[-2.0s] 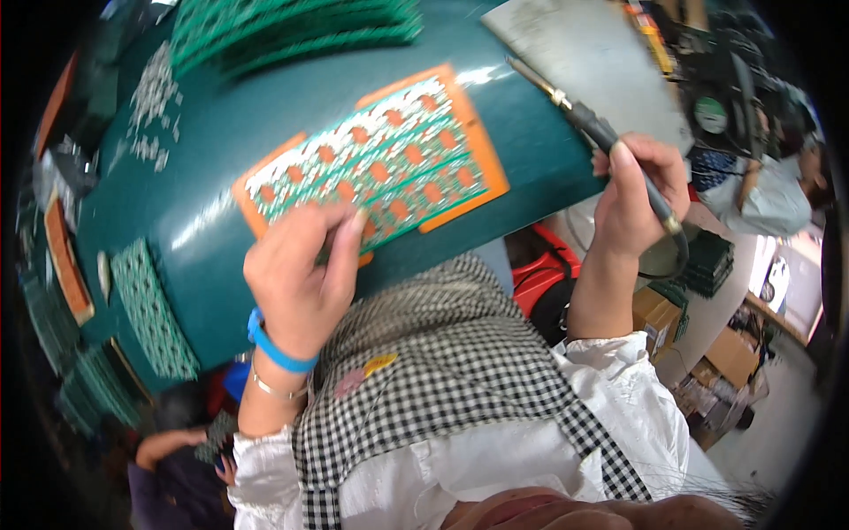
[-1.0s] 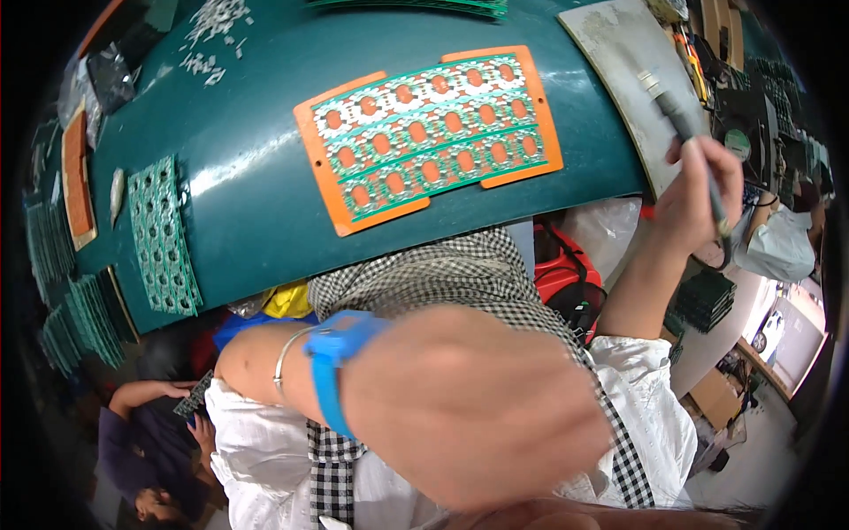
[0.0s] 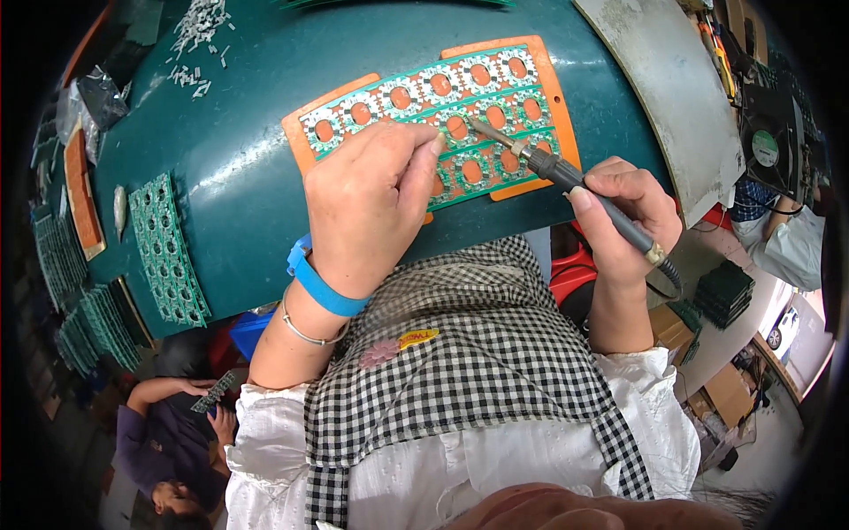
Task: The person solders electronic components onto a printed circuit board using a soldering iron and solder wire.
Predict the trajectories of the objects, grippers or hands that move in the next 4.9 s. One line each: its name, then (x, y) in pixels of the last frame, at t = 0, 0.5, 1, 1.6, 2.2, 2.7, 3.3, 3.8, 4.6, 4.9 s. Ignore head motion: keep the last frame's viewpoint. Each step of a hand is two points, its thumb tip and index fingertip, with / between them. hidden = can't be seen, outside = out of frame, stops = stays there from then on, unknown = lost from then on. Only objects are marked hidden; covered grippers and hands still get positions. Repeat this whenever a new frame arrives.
soldering iron: (562, 175) (563, 175) (566, 190) (544, 195) (558, 191) (569, 187) (527, 184) (541, 190) (546, 193) (521, 195)
thin solder wire: (450, 134) (453, 130) (434, 145) (441, 144) (411, 152) (404, 155) (417, 145) (393, 163) (355, 177) (399, 162)
left hand: (432, 147)/(429, 142) (436, 140)/(435, 133) (418, 165)/(415, 160) (425, 157)/(422, 152) (393, 168)/(386, 163) (389, 169)/(383, 167) (403, 159)/(399, 151) (380, 181)/(375, 171) (348, 191)/(341, 194) (382, 176)/(377, 172)
right hand: (575, 189)/(595, 185) (572, 192)/(593, 187) (578, 204)/(599, 199) (548, 214)/(576, 208) (568, 207)/(591, 201) (578, 204)/(601, 200) (537, 202)/(562, 195) (551, 209)/(575, 198) (556, 214)/(580, 204) (533, 214)/(557, 208)

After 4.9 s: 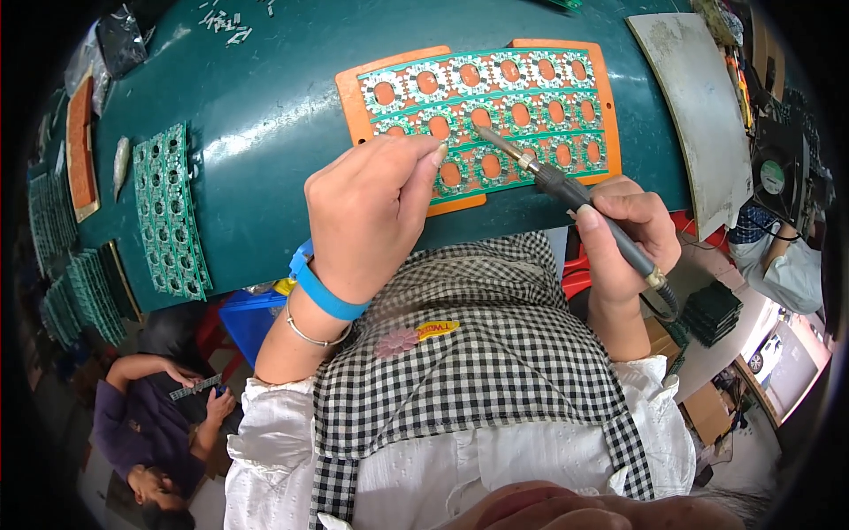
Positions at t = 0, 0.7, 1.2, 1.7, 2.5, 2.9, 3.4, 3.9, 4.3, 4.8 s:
soldering iron: (568, 191) (560, 192) (779, 115) (726, 137) (553, 195) (567, 206) (527, 213) (520, 202) (509, 199) (510, 210)
thin solder wire: (454, 142) (459, 154) (396, 174) (403, 147) (444, 139) (426, 163) (431, 157) (394, 152) (399, 143) (380, 161)
left hand: (432, 154)/(430, 148) (433, 166)/(434, 159) (372, 176)/(373, 168) (382, 161)/(379, 150) (426, 157)/(423, 144) (402, 175)/(402, 160) (405, 174)/(407, 160) (373, 168)/(369, 163) (380, 154)/(379, 147) (359, 177)/(355, 167)
right hand: (577, 210)/(601, 207) (571, 214)/(598, 213) (779, 108)/(784, 115) (733, 143)/(739, 142) (558, 216)/(586, 206) (568, 228)/(596, 215) (530, 238)/(559, 226) (528, 228)/(561, 212) (511, 224)/(546, 212) (512, 236)/(547, 223)

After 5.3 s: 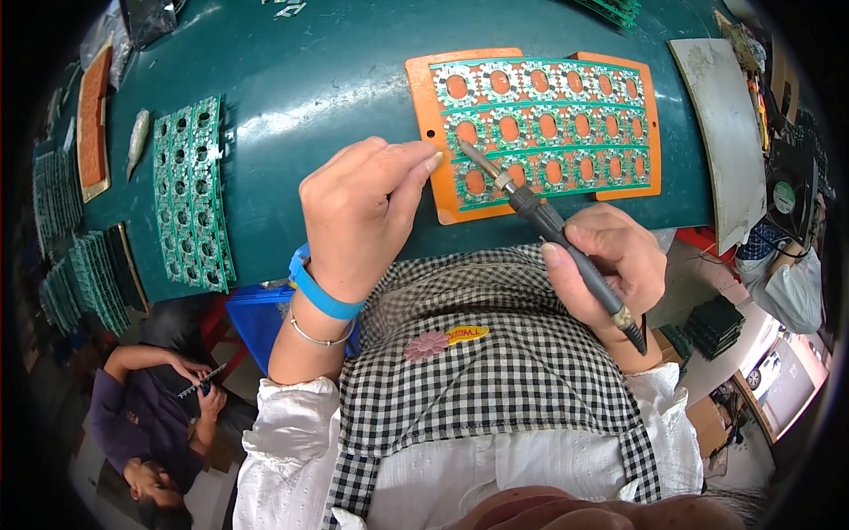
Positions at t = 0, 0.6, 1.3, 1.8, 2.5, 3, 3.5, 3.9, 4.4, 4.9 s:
soldering iron: (545, 220) (569, 258) (543, 261) (587, 252) (569, 250) (577, 255) (588, 249) (601, 240) (591, 239) (603, 244)
thin solder wire: (448, 151) (443, 200) (452, 195) (457, 204) (479, 196) (496, 190) (496, 205) (510, 182) (507, 175) (528, 182)
left hand: (425, 159)/(427, 150) (420, 210)/(417, 209) (430, 206)/(430, 202) (433, 213)/(430, 216) (453, 201)/(455, 191) (475, 194)/(480, 183) (474, 209)/(473, 204) (487, 193)/(487, 186) (488, 188)/(490, 179) (507, 190)/(512, 183)
right hand: (544, 247)/(578, 237) (572, 281)/(603, 271) (544, 284)/(576, 278) (594, 270)/(617, 263) (574, 271)/(602, 267) (580, 274)/(608, 269) (594, 271)/(621, 265) (605, 259)/(629, 255) (593, 261)/(621, 256) (608, 262)/(632, 259)

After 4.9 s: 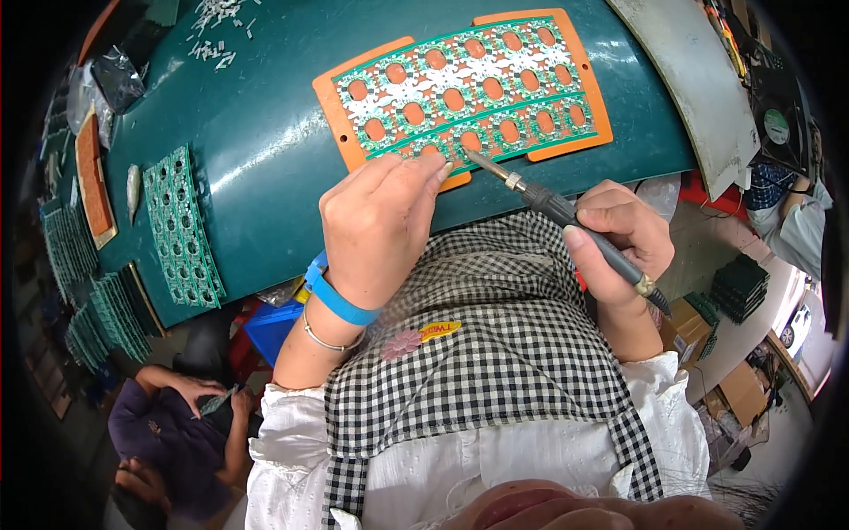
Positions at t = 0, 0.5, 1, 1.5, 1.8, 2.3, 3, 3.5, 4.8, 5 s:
soldering iron: (554, 209) (596, 195) (568, 190) (575, 198) (577, 195) (607, 193) (593, 184) (596, 186) (624, 186) (612, 180)
thin solder wire: (458, 162) (426, 175) (464, 151) (479, 161) (487, 152) (485, 166) (493, 136) (501, 144) (538, 71) (503, 125)
left hand: (440, 174)/(438, 166) (418, 187)/(412, 181) (445, 165)/(443, 160) (457, 167)/(456, 157) (470, 162)/(471, 150) (466, 181)/(458, 178) (472, 147)/(474, 141) (482, 150)/(485, 140) (433, 74)/(419, 68) (484, 135)/(485, 127)
right hand: (565, 229)/(590, 220) (605, 220)/(623, 210) (578, 211)/(600, 203) (584, 219)/(606, 210) (588, 213)/(610, 207) (616, 209)/(633, 203) (601, 200)/(622, 193) (607, 204)/(628, 197) (639, 200)/(655, 198) (623, 196)/(639, 193)

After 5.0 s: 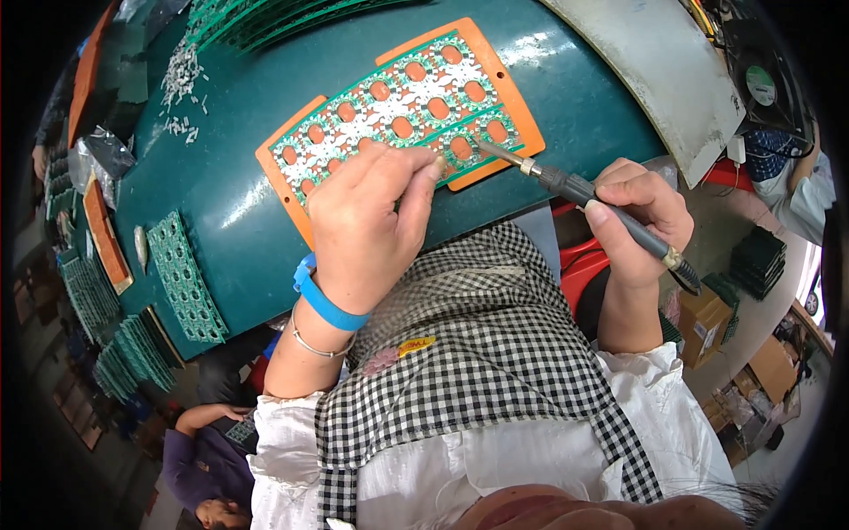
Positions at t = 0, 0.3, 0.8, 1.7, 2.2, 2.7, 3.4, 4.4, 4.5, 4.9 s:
soldering iron: (576, 189) (575, 186) (573, 188) (587, 191) (622, 174) (603, 169) (654, 166) outside outside outside
thin solder wire: (448, 155) (465, 147) (471, 152) (493, 153) (487, 138) (500, 130) hidden hidden hidden hidden
green circuit board panel: (391, 129) (391, 129) (391, 129) (391, 129) (391, 129) (391, 129) (396, 131) (143, 222) (148, 240) (154, 243)
left hand: (432, 168)/(429, 161) (450, 163)/(446, 155) (460, 165)/(453, 163) (474, 162)/(473, 155) (474, 153)/(465, 152) (486, 141)/(469, 145) (392, 217)/(355, 94) (106, 305)/(119, 167) (115, 305)/(129, 172) (130, 291)/(141, 181)
right hand: (589, 204)/(607, 199) (589, 202)/(604, 192) (588, 206)/(605, 197) (604, 203)/(620, 200) (643, 189)/(653, 182) (619, 183)/(632, 177) (677, 191)/(685, 179) outside outside outside

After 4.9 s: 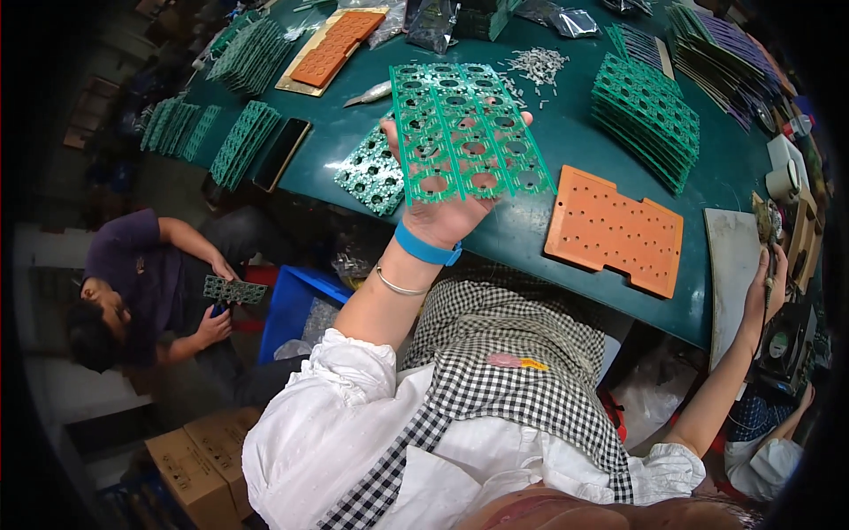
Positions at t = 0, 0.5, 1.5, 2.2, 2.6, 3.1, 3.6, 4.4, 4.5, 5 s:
soldering iron: (772, 252) (750, 243) (735, 216) (725, 221) (725, 227) (732, 246) (740, 189) (739, 160) (747, 173) (700, 235)
green circuit board panel: (463, 130) (449, 129) (345, 136) (388, 139) (384, 148) (377, 143) stops
green circuit board panel: (647, 102) (647, 102) (647, 102) (647, 102) (647, 102) (647, 102) (647, 102) (664, 80) (669, 115) (619, 231)
left hand: (378, 118)/(489, 90) (362, 122)/(473, 93) (335, 258)/(361, 90) (395, 166)/(355, 110) (391, 160)/(352, 115) (285, 160)/(284, 160) unknown
right hand: (770, 251)/(777, 244) (747, 240)/(755, 229) (715, 226)/(715, 211) (712, 234)/(710, 225) (713, 239)/(711, 229) (721, 256)/(718, 246) (730, 179)/(734, 174) (714, 142)/(725, 138) (718, 181)/(731, 174) (679, 245)/(686, 238)

